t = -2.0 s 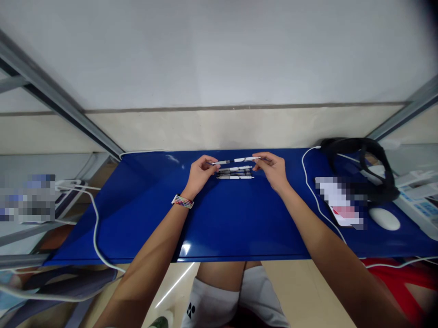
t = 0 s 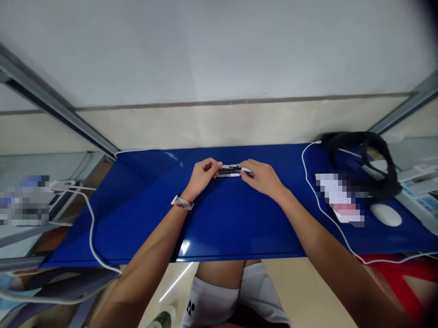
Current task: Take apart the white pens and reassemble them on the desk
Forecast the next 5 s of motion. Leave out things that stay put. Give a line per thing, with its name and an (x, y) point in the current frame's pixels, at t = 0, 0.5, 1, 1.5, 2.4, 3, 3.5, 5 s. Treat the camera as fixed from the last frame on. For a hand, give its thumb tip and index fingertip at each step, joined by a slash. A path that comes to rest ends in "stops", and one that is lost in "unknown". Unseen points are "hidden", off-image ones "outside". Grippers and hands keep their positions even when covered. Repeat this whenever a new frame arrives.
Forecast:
left hand: (224, 163)/(219, 172) (224, 166)/(222, 165) (222, 166)/(221, 164) (222, 166)/(221, 164) (226, 168)/(225, 170) (229, 171)/(227, 170) (229, 169)/(228, 171) (226, 168)/(224, 165)

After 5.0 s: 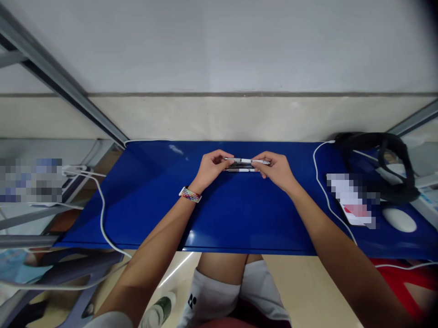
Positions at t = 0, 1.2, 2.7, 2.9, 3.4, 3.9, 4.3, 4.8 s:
white pen with grey grip: (245, 161) (244, 159) (246, 154) stops
right hand: (250, 163)/(253, 164) (253, 158)/(254, 160) (267, 149)/(258, 147) (271, 148)/(259, 145) (268, 151)/(260, 146) stops

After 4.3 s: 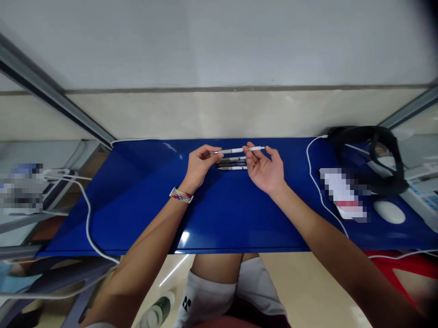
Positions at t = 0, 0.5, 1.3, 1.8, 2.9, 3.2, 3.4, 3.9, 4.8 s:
white pen with grey grip: (239, 150) (238, 150) (239, 148) (237, 152) (235, 155) (235, 170) stops
white pen with grey grip: (236, 169) (236, 169) (236, 169) (236, 169) (236, 169) (236, 169) (236, 169) (236, 169) (234, 188)
left hand: (224, 155)/(220, 151) (224, 155)/(220, 151) (222, 154)/(220, 149) (224, 155)/(224, 153) (218, 154)/(224, 152) (220, 146)/(224, 142) (218, 148)/(225, 145) (218, 151)/(227, 149) (215, 162)/(224, 160)
right hand: (262, 147)/(250, 142) (260, 149)/(251, 144) (261, 141)/(248, 141) (253, 150)/(250, 151) (252, 156)/(245, 149) (251, 149)/(245, 145) (251, 151)/(244, 148) (251, 160)/(242, 156) (241, 187)/(235, 190)

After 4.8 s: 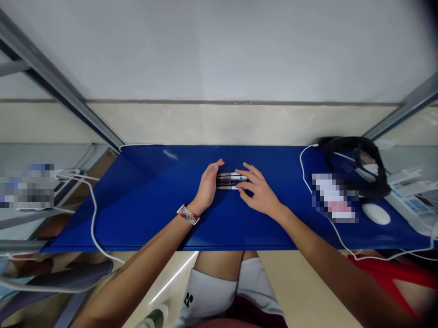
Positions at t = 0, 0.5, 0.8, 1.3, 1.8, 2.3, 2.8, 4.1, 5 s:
white pen with grey grip: (234, 188) (237, 188) (244, 163) (236, 156) (234, 155) (234, 155) (233, 157) (239, 153) (242, 151)
left hand: (217, 165)/(225, 164) (220, 173)/(224, 172) (231, 163)/(236, 163) (222, 156)/(226, 158) (221, 159)/(220, 152) (218, 157)/(217, 152) (214, 152)/(211, 167) (213, 153)/(213, 158) (212, 152)/(211, 157)
right hand: (240, 189)/(235, 191) (241, 189)/(239, 191) (247, 165)/(246, 164) (246, 157)/(246, 154) (248, 157)/(248, 154) (249, 156)/(248, 155) (247, 158)/(246, 157) (256, 153)/(255, 152) (264, 151)/(262, 149)

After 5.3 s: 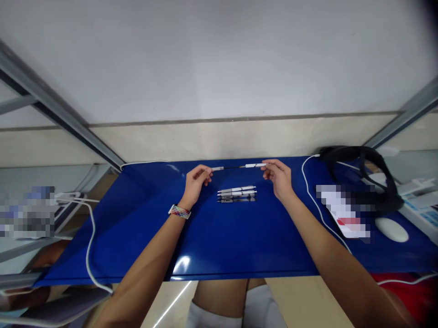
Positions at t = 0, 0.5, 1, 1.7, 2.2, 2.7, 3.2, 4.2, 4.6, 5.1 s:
white pen with grey grip: (243, 167) (242, 167) (238, 173) (238, 170) (235, 173) (230, 173) (230, 172) (233, 174) stops
left hand: (212, 169)/(212, 174) (212, 169)/(212, 175) (218, 172)/(218, 179) (213, 169)/(214, 179) (217, 171)/(218, 179) (217, 171)/(218, 179) (219, 172)/(220, 178) (222, 176)/(223, 173) (224, 179)/(227, 174) (224, 180)/(227, 175)
right hand: (266, 165)/(263, 162) (265, 165)/(263, 163) (255, 170)/(253, 167) (260, 168)/(258, 166) (257, 176)/(257, 173) (254, 175)/(257, 175) (248, 172)/(245, 176) (252, 171)/(252, 175) (246, 177)/(246, 179) (247, 176)/(247, 180)

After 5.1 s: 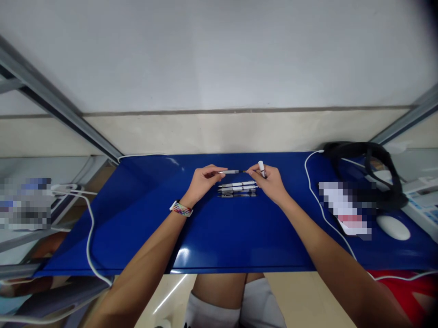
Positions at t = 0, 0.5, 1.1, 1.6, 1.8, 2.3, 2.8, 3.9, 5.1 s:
left hand: (225, 175)/(228, 170) (222, 171)/(223, 166) (220, 170)/(221, 165) (219, 169)/(220, 165) (220, 170)/(221, 165) (221, 170)/(222, 166) (224, 171)/(223, 178) (224, 173)/(224, 168) (223, 171)/(222, 162)
right hand: (249, 171)/(249, 175) (262, 169)/(260, 170) (260, 169)/(253, 168) (261, 169)/(255, 168) (261, 169)/(255, 167) (260, 169)/(253, 168) (251, 173)/(244, 172) (248, 170)/(250, 170) (248, 171)/(249, 170)

